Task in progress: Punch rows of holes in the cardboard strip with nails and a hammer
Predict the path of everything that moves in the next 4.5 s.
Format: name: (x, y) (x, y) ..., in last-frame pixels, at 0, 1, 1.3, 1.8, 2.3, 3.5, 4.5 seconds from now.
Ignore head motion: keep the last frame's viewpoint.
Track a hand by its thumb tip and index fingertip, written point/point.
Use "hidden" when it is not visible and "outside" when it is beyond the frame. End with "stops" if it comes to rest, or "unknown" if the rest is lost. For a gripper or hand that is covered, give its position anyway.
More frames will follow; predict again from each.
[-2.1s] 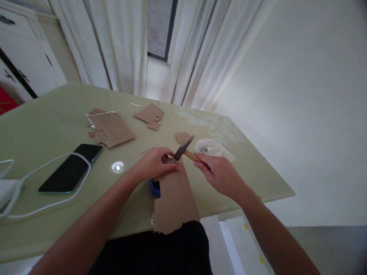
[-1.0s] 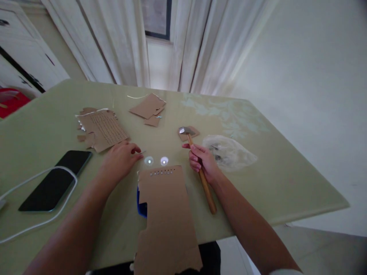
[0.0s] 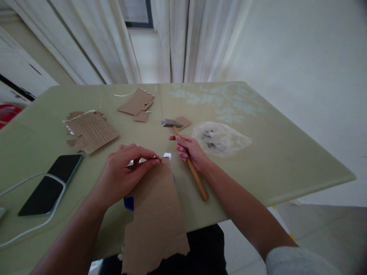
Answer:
wooden-handled hammer: (186, 156) (187, 156) (190, 152) (191, 143) (186, 149) (191, 148) (181, 154)
long cardboard strip with rows of holes: (155, 212) (157, 212) (160, 210) (165, 207) stops
left hand: (157, 160)/(156, 160) (161, 161)/(160, 161) (162, 161)/(165, 160) (163, 159)/(167, 160) (163, 160)/(167, 162) (168, 164)/(167, 162) (170, 168)/(163, 160)
right hand: (173, 136)/(170, 139) (173, 137)/(170, 139) (177, 138)/(172, 140) (187, 153)/(189, 152) (186, 157)/(189, 155) (188, 160)/(192, 156) (181, 165)/(183, 160)

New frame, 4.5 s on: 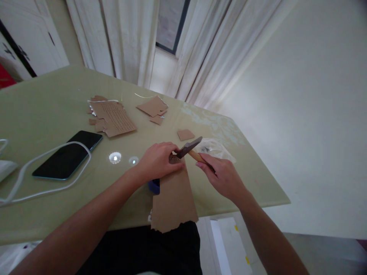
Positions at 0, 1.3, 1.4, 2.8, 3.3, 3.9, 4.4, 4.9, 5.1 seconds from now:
wooden-handled hammer: (196, 156) (192, 156) (197, 158) (193, 145) (192, 144) (193, 139) (197, 140) stops
long cardboard strip with rows of holes: (174, 196) (176, 193) (176, 194) (176, 186) (178, 185) (179, 183) (181, 181) (185, 179) (184, 177)
small steel nail: hidden hidden hidden hidden hidden (170, 154) (170, 149) (174, 142) (174, 144)
left hand: (183, 165)/(178, 158) (181, 172)/(178, 160) (182, 171)/(177, 161) (176, 154)/(177, 153) (175, 147)/(173, 152) (176, 145)/(172, 148) (172, 140)/(167, 142) unknown
right hand: (197, 163)/(195, 161) (192, 162)/(189, 160) (197, 164)/(194, 162) (191, 147)/(191, 138) (191, 146)/(190, 138) (192, 140)/(189, 138) (187, 148)/(183, 154) (191, 143)/(186, 145) (190, 144)/(186, 146)

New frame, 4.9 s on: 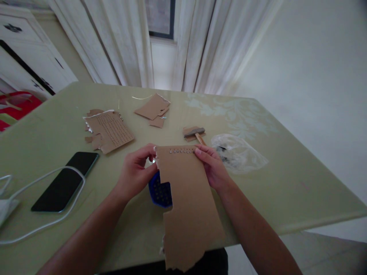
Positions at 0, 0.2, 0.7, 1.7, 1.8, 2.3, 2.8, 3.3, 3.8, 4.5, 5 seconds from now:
long cardboard strip with rows of holes: (189, 203) (187, 201) (194, 199) (191, 194) (193, 193) (187, 194) (188, 190) (193, 188) (195, 196) (190, 196) (189, 194)
small steel nail: (171, 152) (172, 155) (175, 158) (174, 165) (174, 161) (171, 159) (153, 153) (136, 152) hidden hidden hidden
right hand: (194, 150)/(189, 152) (191, 152)/(189, 154) (192, 153)/(191, 154) (185, 158)/(186, 159) (186, 156)/(187, 157) (184, 157)/(183, 157) (186, 155)/(186, 157) (190, 149)/(190, 151) (193, 153)/(190, 153) (185, 159)/(185, 159) (184, 158)/(183, 160)

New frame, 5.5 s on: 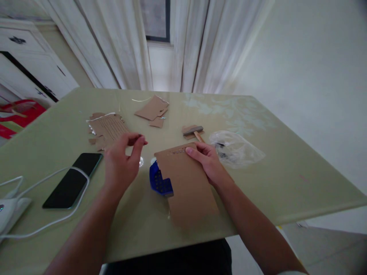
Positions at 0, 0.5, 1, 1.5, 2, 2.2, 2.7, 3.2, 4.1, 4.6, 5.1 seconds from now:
long cardboard strip with rows of holes: (189, 183) (190, 182) (191, 184) (189, 192) (187, 197) (188, 194) (189, 190) (189, 191) (189, 191) (189, 192) (189, 187)
small steel nail: (144, 141) (136, 151) (137, 151) hidden hidden hidden hidden hidden hidden hidden hidden
small steel nail: hidden hidden hidden hidden hidden hidden (174, 156) (171, 158) (170, 161) (169, 160) (132, 139)
left hand: (143, 141)/(143, 141) (133, 150)/(132, 154) (136, 149)/(135, 153) (166, 160)/(170, 162) (169, 169)/(173, 168) (167, 166)/(171, 166) (168, 158)/(171, 156) (164, 160)/(168, 162) (166, 162)/(169, 163) (163, 161)/(166, 164) (131, 138)/(130, 145)
right hand: (185, 149)/(186, 153) (187, 146)/(188, 149) (191, 146)/(190, 149) (188, 153)/(186, 156) (185, 159)/(185, 163) (185, 158)/(183, 160) (185, 152)/(184, 157) (182, 155)/(183, 160) (181, 157)/(181, 161) (181, 157)/(182, 162) (184, 151)/(187, 158)

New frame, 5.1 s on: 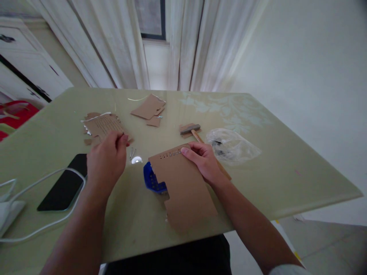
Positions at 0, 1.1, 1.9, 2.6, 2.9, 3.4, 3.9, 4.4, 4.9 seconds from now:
long cardboard strip with rows of holes: (185, 186) (186, 193) (184, 187) (187, 187) (186, 186) (184, 183) (185, 189) (180, 195) (182, 186)
small steel nail: hidden hidden (175, 154) (170, 157) (148, 150) (131, 150) hidden hidden hidden
left hand: (127, 138)/(126, 144) (163, 163)/(167, 162) (151, 149)/(159, 143) (165, 160)/(168, 160) (149, 150)/(151, 147) (128, 149)/(126, 152) (161, 157)/(165, 151) (166, 169)/(172, 166) (146, 150)/(158, 145)
right hand: (180, 149)/(184, 157) (185, 152)/(184, 152) (182, 150)/(184, 154) (179, 153)/(178, 156) (179, 152)/(179, 155) (181, 150)/(181, 153) (185, 152)/(184, 154) (180, 159)/(184, 162) (181, 151)/(183, 155)

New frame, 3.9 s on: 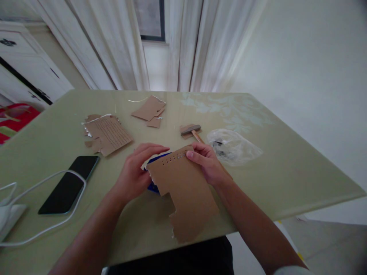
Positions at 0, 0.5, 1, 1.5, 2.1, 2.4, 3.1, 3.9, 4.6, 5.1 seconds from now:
long cardboard strip with rows of holes: (187, 190) (181, 196) (184, 188) (184, 190) (184, 184) (184, 185) (185, 197) (180, 189) (182, 196) (181, 195)
small steel nail: hidden hidden (177, 157) (174, 159) (137, 141) (128, 151) hidden hidden hidden hidden
small steel nail: hidden hidden hidden hidden hidden hidden hidden (177, 160) (174, 161) (160, 170)
left hand: (162, 158)/(166, 152) (167, 170)/(174, 167) (147, 151)/(159, 146) (167, 166)/(175, 164) (137, 145)/(138, 141) (125, 149)/(125, 152) (172, 173)/(175, 163) (151, 152)/(159, 148) (168, 167)/(174, 165) (161, 168)/(167, 166)
right hand: (186, 152)/(185, 155) (181, 160)/(185, 163) (182, 152)/(184, 155) (179, 157)/(180, 159) (182, 151)/(183, 154) (182, 151)/(184, 154) (185, 157)/(185, 160) (180, 157)/(180, 160) (177, 161)/(174, 163) (176, 160)/(175, 163)

